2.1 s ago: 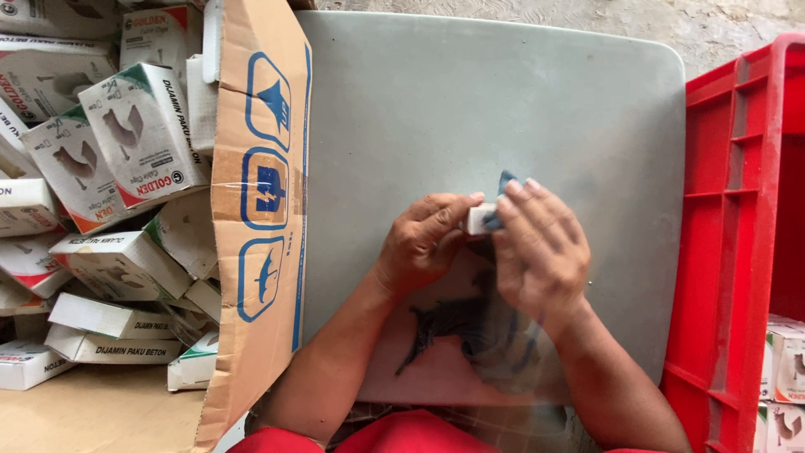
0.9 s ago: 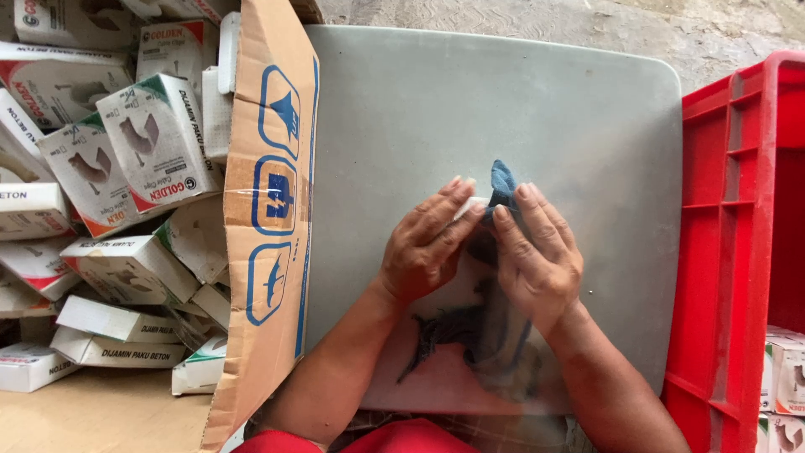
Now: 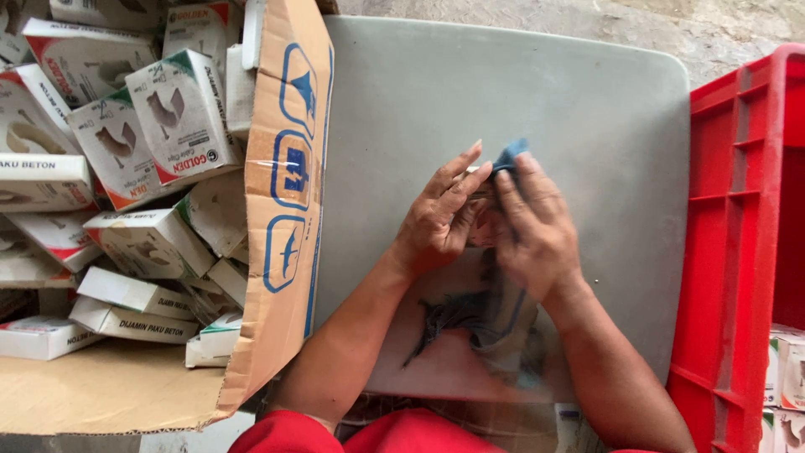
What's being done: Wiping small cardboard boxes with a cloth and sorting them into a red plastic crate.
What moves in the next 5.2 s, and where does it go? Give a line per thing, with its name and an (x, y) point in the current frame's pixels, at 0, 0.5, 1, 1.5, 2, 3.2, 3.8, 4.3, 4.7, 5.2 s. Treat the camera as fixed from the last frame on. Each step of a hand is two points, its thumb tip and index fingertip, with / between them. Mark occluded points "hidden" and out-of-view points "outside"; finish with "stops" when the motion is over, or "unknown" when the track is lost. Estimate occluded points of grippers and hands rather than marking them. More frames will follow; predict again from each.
small white cable clip box: (484, 216) (459, 219) (455, 216) (456, 216) (462, 221) (468, 216) (464, 208) (462, 214) (463, 205) (474, 192)
left hand: (480, 203)/(488, 169) (462, 255)/(473, 165) (476, 247)/(473, 163) (478, 247)/(476, 167) (475, 252)/(476, 167) (481, 253)/(472, 153) (484, 248)/(479, 158) (476, 242)/(471, 153) (473, 242)/(479, 155) (472, 238)/(468, 154)
right hand: (500, 210)/(501, 175) (484, 254)/(474, 234) (468, 260)/(461, 225) (465, 265)/(463, 227) (462, 263)/(460, 222) (450, 245)/(464, 190) (466, 243)/(470, 211) (451, 233)/(459, 191) (470, 219)/(476, 188) (479, 265)/(472, 245)

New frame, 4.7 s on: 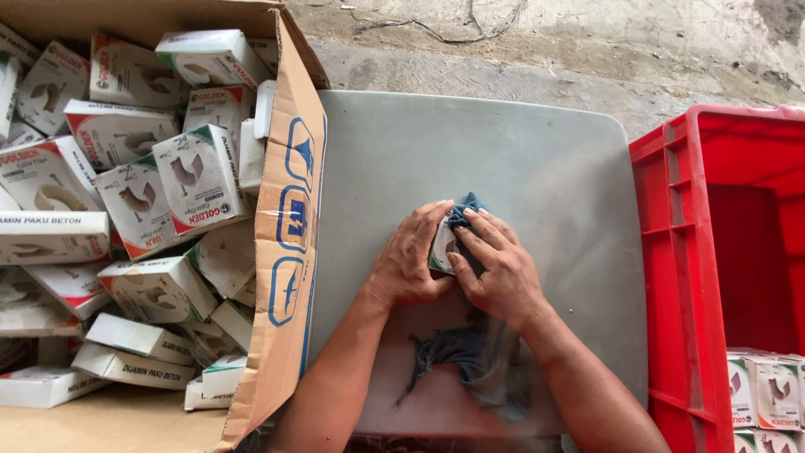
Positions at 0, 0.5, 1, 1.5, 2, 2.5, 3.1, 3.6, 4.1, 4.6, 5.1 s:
small white cable clip box: (445, 244) (454, 233) (447, 252) (458, 247) (457, 238) (455, 250) (458, 237) (454, 250) (450, 220) (446, 218) (443, 230)
left hand: (456, 277)/(456, 201) (456, 274)/(447, 199) (454, 287)/(460, 207) (455, 284)/(456, 208) (469, 276)/(448, 208) (469, 299)/(454, 209) (471, 276)/(446, 206) (454, 287)/(458, 221) (468, 265)/(433, 200) (475, 281)/(452, 215) (461, 267)/(453, 206)
right hand: (452, 257)/(456, 229) (463, 298)/(456, 280) (434, 313)/(437, 244) (438, 318)/(431, 259) (456, 270)/(467, 238) (438, 293)/(449, 234) (449, 276)/(465, 240) (438, 299)/(444, 247) (448, 282)/(459, 244) (450, 278)/(460, 241) (442, 287)/(451, 242)

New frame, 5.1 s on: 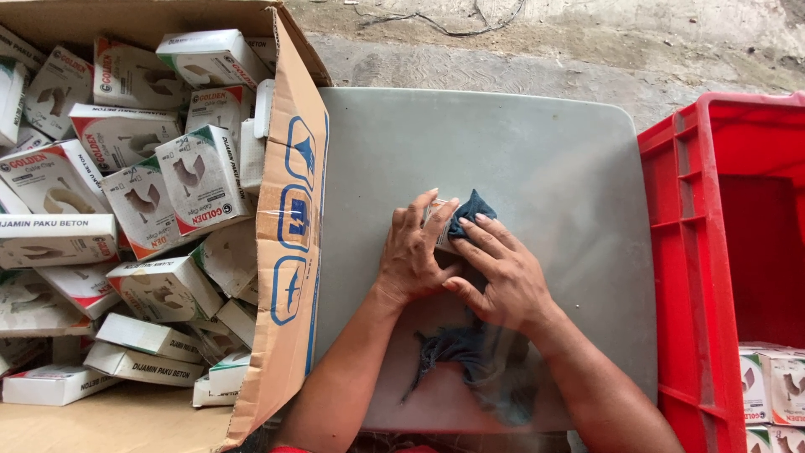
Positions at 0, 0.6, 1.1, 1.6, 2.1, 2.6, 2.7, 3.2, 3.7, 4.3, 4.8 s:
small white cable clip box: (445, 226) (452, 237) (450, 243) (474, 221) (477, 219) (479, 221) (464, 229) (466, 215) (469, 230) (484, 224) (466, 237)
left hand: (464, 263)/(455, 202) (459, 270)/(455, 209) (461, 267)/(453, 208) (456, 257)/(450, 200) (452, 255)/(456, 201) (460, 253)/(451, 198) (471, 271)/(453, 197) (474, 247)/(456, 217) (471, 255)/(471, 225) (468, 251)/(464, 226) (456, 236)/(455, 217)
right hand: (444, 284)/(453, 238) (457, 261)/(466, 227) (436, 293)/(441, 247) (429, 311)/(432, 258) (437, 307)/(436, 257) (435, 310)/(437, 257) (445, 288)/(450, 241) (459, 280)/(463, 232) (467, 292)/(453, 231) (447, 289)/(451, 241) (469, 254)/(483, 212)

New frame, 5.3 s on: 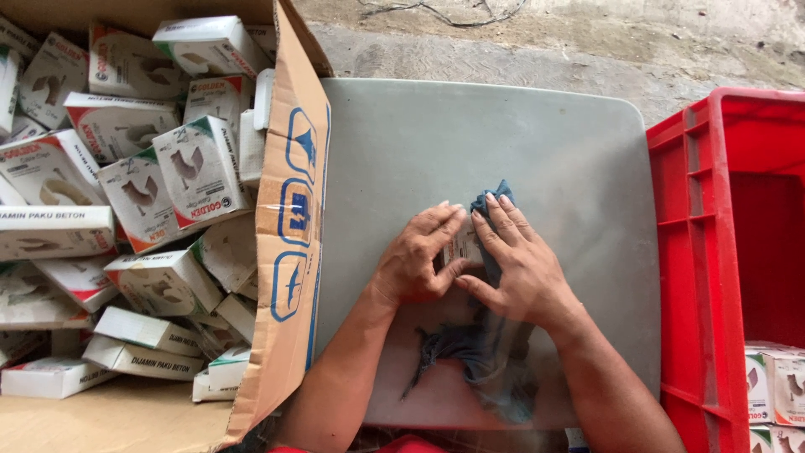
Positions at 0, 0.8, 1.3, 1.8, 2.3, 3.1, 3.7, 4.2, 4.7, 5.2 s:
small white cable clip box: (462, 242) (469, 245) (480, 237) (483, 237) (461, 250) (475, 240) (467, 246) (460, 245) (480, 232) (469, 244)
blue cloth rag: (487, 332) (485, 333) (482, 349) (484, 343) (486, 330) (482, 342) (486, 335) (484, 344) stops
left hand: (469, 261)/(467, 214) (463, 271)/(473, 229) (460, 277)/(472, 214) (461, 277)/(472, 221) (468, 275)/(477, 220) (469, 272)/(474, 216) (467, 273)/(473, 213) (465, 280)/(472, 208) (462, 279)/(462, 205) (468, 294)/(466, 217)
right hand: (457, 281)/(473, 215) (481, 284)/(469, 263) (428, 304)/(432, 254) (446, 302)/(440, 267) (475, 279)/(480, 270) (480, 286)/(456, 262) (488, 252)/(478, 227) (446, 272)/(457, 224) (438, 295)/(439, 243) (448, 281)/(485, 226)

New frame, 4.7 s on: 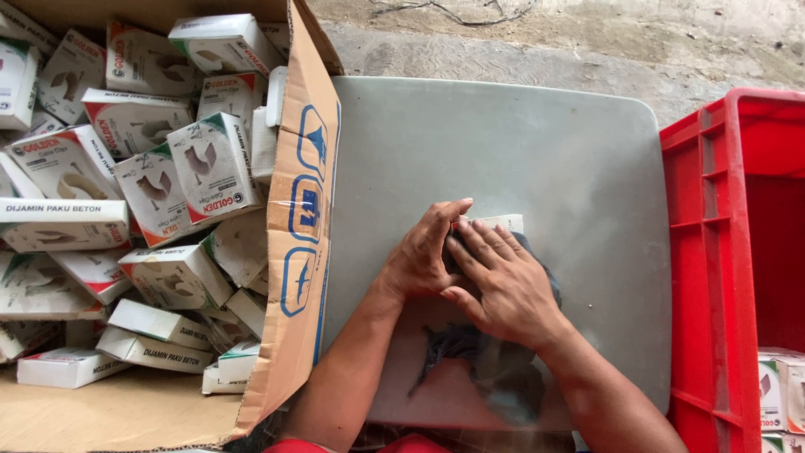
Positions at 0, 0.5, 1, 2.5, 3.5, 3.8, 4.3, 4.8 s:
small white cable clip box: (488, 232) (477, 243) (486, 231) (474, 241) (486, 234) (483, 238) (486, 234) (466, 241)
left hand: (470, 278)/(470, 204) (475, 293)/(474, 216) (451, 260)/(470, 211) (480, 271)/(470, 225) (456, 261)/(470, 220) (465, 269)/(468, 218) (443, 262)/(468, 218) (469, 270)/(462, 192)
right hand: (445, 293)/(447, 241) (456, 280)/(493, 226) (428, 321)/(447, 247) (462, 264)/(496, 221) (443, 307)/(460, 246) (457, 296)/(506, 247) (434, 321)/(450, 247) (437, 298)/(463, 222)

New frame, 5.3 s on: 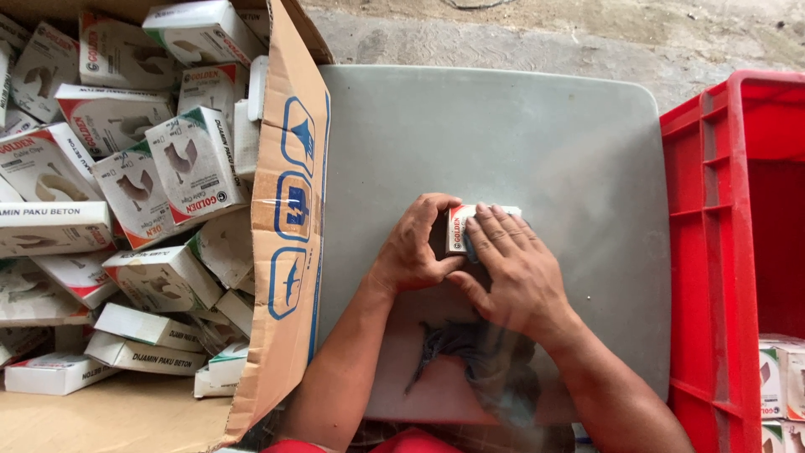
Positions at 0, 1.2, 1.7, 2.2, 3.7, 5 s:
small white cable clip box: (473, 229) (472, 231) (473, 227) (464, 230) (451, 213) (463, 219)
left hand: (462, 260)/(462, 200) (458, 241)/(465, 219) (467, 236)/(474, 234) (465, 244)/(453, 246) (450, 247)/(444, 192) (461, 248)/(471, 216)
right hand: (451, 279)/(468, 220) (487, 240)/(497, 203) (475, 242)/(485, 207) (474, 255)/(469, 218) (472, 281)/(464, 270) (475, 249)/(474, 212)

